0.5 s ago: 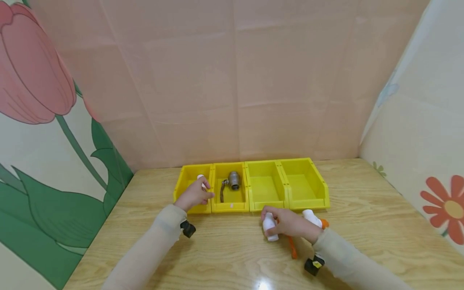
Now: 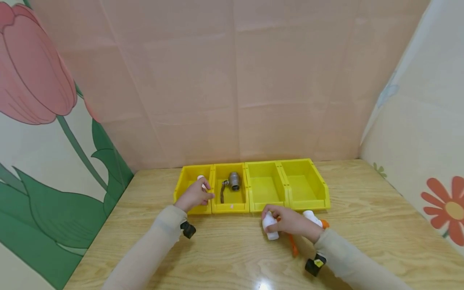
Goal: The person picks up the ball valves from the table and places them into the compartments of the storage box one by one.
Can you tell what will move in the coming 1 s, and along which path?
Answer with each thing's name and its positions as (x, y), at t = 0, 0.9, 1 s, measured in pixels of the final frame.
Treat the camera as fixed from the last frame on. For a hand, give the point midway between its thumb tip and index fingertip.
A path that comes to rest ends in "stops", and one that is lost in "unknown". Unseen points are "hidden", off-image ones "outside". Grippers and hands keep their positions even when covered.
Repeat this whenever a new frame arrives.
white ball valve with orange handle: (273, 227) (269, 186) hidden
right hand: (272, 224) (271, 179) unknown

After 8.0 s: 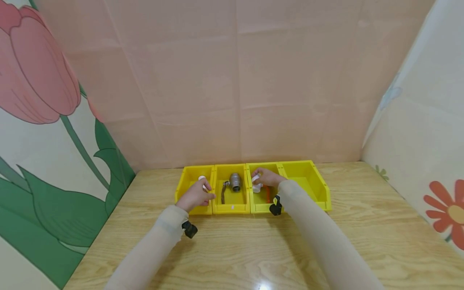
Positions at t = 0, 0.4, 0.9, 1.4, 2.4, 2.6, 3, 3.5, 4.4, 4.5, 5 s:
right hand: (457, 199) (457, 200) (456, 199) (272, 161) (317, 195) (321, 208) (322, 218) (319, 222) (313, 225) stops

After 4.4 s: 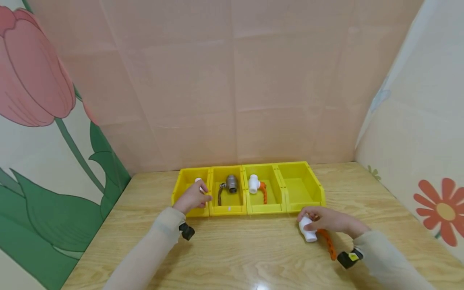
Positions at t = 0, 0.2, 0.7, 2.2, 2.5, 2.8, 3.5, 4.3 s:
larger white ball valve with orange handle: (310, 230) (310, 230) (310, 230) (296, 168) (296, 169) (294, 173) (293, 174) (291, 180)
right hand: (309, 225) (308, 225) (308, 225) (298, 163) (298, 163) (297, 167) (297, 169) (293, 175)

